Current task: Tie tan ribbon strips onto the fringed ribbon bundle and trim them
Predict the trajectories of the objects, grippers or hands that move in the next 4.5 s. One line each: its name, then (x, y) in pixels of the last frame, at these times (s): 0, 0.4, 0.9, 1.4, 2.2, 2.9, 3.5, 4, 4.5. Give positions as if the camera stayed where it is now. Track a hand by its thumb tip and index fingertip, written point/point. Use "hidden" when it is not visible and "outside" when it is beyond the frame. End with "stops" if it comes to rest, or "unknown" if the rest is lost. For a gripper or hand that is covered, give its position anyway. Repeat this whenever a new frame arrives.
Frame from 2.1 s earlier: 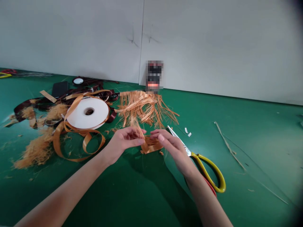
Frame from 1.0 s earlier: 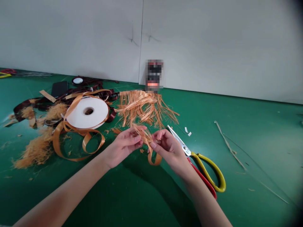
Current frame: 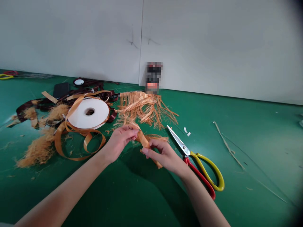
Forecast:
tan ribbon strip with frayed end: (144, 143) (139, 131) (163, 141) (152, 156) (154, 160) (160, 155) (160, 154) (160, 149) (159, 153)
left hand: (139, 130)/(138, 131) (120, 117)/(118, 119) (102, 110)/(98, 103) (165, 148)/(161, 147) (166, 147)/(163, 152) (165, 152)/(161, 141) (162, 151)/(161, 142) (163, 150)/(162, 141) (161, 151)/(158, 142)
right hand: (143, 150)/(147, 156) (152, 141)/(151, 149) (162, 138)/(161, 139) (166, 149)/(162, 141) (168, 152)/(152, 142) (167, 145)/(164, 153) (168, 146)/(163, 142) (168, 143)/(159, 138) (181, 127)/(183, 125)

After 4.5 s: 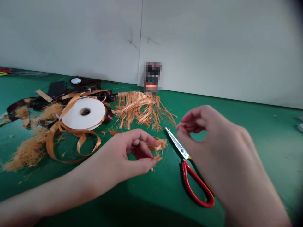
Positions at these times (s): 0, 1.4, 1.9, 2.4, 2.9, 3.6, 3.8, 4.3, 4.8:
tan ribbon strip with frayed end: (154, 160) (152, 148) (146, 144) (141, 159) (145, 154) (134, 153) (135, 155) (139, 151) (128, 160)
large scissors with red and yellow handles: (187, 165) (187, 165) (187, 165) (187, 165) (187, 165) (187, 165) (187, 165) (195, 176) (225, 196)
left hand: (156, 158)/(154, 147) (156, 153)/(161, 138) (150, 149)/(159, 132) (155, 142)/(152, 130) (158, 148)/(153, 137) (147, 137)/(146, 140) (146, 136)/(150, 139) (146, 138)/(148, 136) (144, 140)/(142, 118)
right hand: (179, 131)/(182, 130) (165, 139)/(165, 137) (162, 140)/(154, 133) (153, 146)/(150, 126) (158, 137)/(155, 124) (179, 152)/(180, 154) (189, 167)/(193, 172) (195, 177)/(199, 172) (204, 184)/(216, 179)

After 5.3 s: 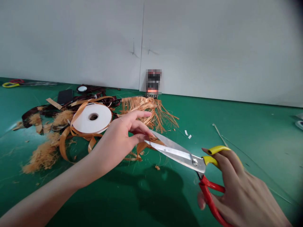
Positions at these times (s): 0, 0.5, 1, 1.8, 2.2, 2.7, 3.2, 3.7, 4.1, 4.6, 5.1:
tan ribbon strip with frayed end: (142, 148) (143, 149) (144, 151) (147, 147) (152, 141) (153, 138) (152, 136) (151, 143) (153, 151) (154, 154) (153, 155)
large scissors with red and yellow handles: (204, 170) (195, 161) (195, 161) (198, 156) (195, 157) stops
left hand: (144, 135)/(151, 115) (143, 140)/(152, 116) (153, 140)/(151, 116) (156, 126)/(156, 135) (154, 126)/(153, 129) (156, 125)/(152, 126) (155, 121)/(149, 120) (158, 129)/(152, 118) (162, 137)/(155, 122) (163, 141)/(158, 126) (165, 143)/(159, 129)
right hand: (191, 185)/(207, 159) (194, 172)/(203, 158) (197, 168)/(204, 167) (200, 160)/(207, 169) (192, 149)/(198, 156) (159, 127)/(156, 131) (158, 119)/(156, 122) (157, 122)/(158, 111) (155, 128)/(157, 115) (161, 120)/(163, 112) (158, 124)/(164, 116)

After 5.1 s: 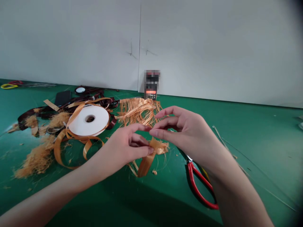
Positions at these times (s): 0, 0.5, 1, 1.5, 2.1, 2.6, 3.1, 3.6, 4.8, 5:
tan ribbon strip with frayed end: (146, 163) (148, 157) (146, 156) (148, 155) (149, 153) (146, 156) (146, 156) (145, 156) (142, 160) (141, 160)
left hand: (158, 151)/(153, 134) (156, 142)/(152, 129) (154, 141)/(151, 131) (158, 135)/(155, 140) (157, 137)/(152, 130) (158, 142)/(152, 133) (157, 143)/(151, 133) (157, 144)/(152, 135) (158, 147)/(154, 139) (158, 148)/(154, 139)
right hand: (151, 130)/(157, 121) (157, 136)/(157, 120) (160, 128)/(164, 115) (157, 140)/(155, 126) (157, 138)/(157, 125) (162, 134)/(160, 126) (165, 132)/(164, 128) (165, 135)/(159, 127) (170, 119)/(182, 117) (171, 115)/(187, 113)

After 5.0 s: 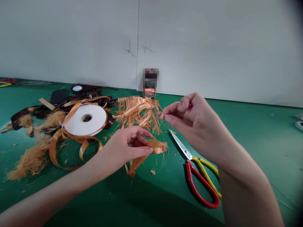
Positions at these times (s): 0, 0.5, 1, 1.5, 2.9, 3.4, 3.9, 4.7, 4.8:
tan ribbon strip with frayed end: (137, 162) (132, 160) (122, 167) (124, 170) (130, 167) (140, 163) (120, 162) (127, 145) (124, 145)
left hand: (155, 149)/(151, 140) (154, 152)/(151, 144) (145, 160)/(143, 148) (148, 164)/(144, 154) (141, 164)/(139, 156) (144, 168)/(140, 161) (136, 149)/(135, 143) (129, 131)/(129, 132) (128, 128)/(129, 130)
right hand: (168, 115)/(185, 113) (165, 113)/(183, 113) (156, 134)/(152, 132) (156, 146)/(162, 157) (160, 149)/(158, 144) (150, 153)/(153, 160) (164, 154)/(165, 145) (194, 180)/(204, 180) (195, 180)/(204, 181)

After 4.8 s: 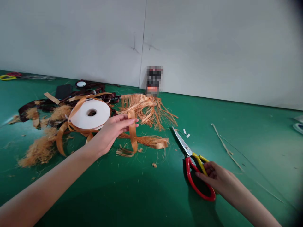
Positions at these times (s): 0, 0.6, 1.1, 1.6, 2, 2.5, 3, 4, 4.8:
tan ribbon strip with frayed end: (133, 135) (121, 155) (144, 140) (140, 143) (128, 156) (129, 156) (137, 146) (151, 120) (160, 118)
large scissors with red and yellow handles: (193, 160) (213, 167) (198, 165) (191, 160) (188, 158) (192, 161) (197, 155) (201, 152) (201, 152)
left hand: (137, 119)/(137, 122) (142, 129)/(145, 132) (147, 136)/(154, 138) (143, 138)/(156, 142) (145, 139)/(154, 141) (152, 140)/(156, 145) (154, 126)/(153, 129) (159, 108)/(160, 107) (159, 109)/(160, 109)
right hand: (196, 171)/(204, 172) (204, 169)/(213, 165) (188, 169)/(207, 155) (185, 166)/(200, 158) (188, 160)/(195, 158) (188, 161)/(191, 161) (197, 157)/(207, 164) (164, 100)/(161, 108) (164, 102)/(163, 108)

